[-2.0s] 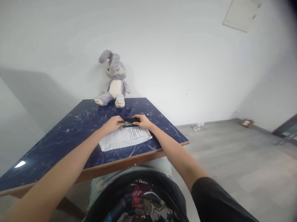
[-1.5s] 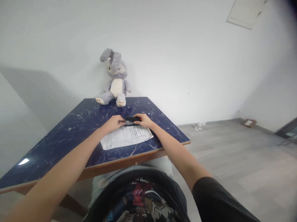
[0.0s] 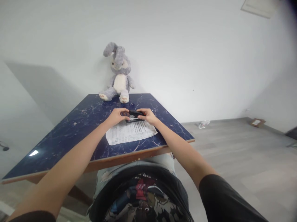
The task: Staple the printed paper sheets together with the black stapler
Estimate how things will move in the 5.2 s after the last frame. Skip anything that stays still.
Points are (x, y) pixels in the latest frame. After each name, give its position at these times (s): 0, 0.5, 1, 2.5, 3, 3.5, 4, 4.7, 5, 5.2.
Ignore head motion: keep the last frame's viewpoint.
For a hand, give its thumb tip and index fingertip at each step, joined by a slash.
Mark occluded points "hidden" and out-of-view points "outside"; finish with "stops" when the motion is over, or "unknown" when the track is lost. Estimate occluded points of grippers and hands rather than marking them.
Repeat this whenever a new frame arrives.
black stapler: (135, 115) (157, 103) (163, 113) (147, 128) (159, 115) (130, 120) (126, 120) (127, 116) (133, 121) (135, 122)
left hand: (130, 118)/(129, 113) (127, 120)/(126, 119) (126, 118)/(126, 118) (126, 119)/(127, 118) (127, 116)/(128, 115) (119, 109)/(124, 112) (120, 112)/(121, 111) (121, 111)/(121, 112) (119, 109)/(120, 109) (123, 108)/(124, 106)
right hand: (137, 117)/(136, 113) (160, 100)/(158, 102) (166, 109)/(168, 110) (152, 128)/(147, 124) (161, 114)/(161, 107) (134, 117)/(130, 114) (132, 124)/(129, 118) (137, 118)/(131, 114) (138, 124)/(137, 119) (140, 125)/(140, 120)

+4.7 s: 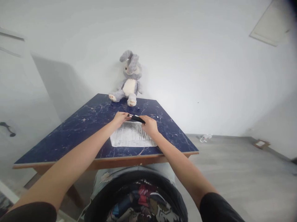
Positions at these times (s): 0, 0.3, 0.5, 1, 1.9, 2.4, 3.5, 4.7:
black stapler: (138, 119) (143, 125) (145, 126) (146, 126) (146, 125) (152, 127) stops
left hand: (130, 113)/(129, 114) (128, 111)/(129, 112) (132, 111)/(134, 109) (139, 121)/(139, 118) (142, 120)/(140, 115) (139, 115)/(136, 112) (114, 101)/(112, 100) (138, 124)/(138, 123)
right hand: (144, 122)/(139, 117) (145, 128)/(144, 123) (146, 129)/(146, 125) (147, 129)/(147, 125) (142, 122)/(140, 116) (150, 112)/(148, 109) (108, 104)/(110, 104) (152, 123)/(149, 124)

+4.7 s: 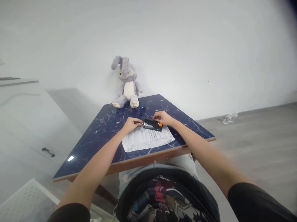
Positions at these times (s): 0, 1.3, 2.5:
black stapler: (153, 125) (153, 125) (147, 123)
right hand: (156, 120)/(154, 121) (158, 120)/(155, 122) (147, 125)/(148, 123)

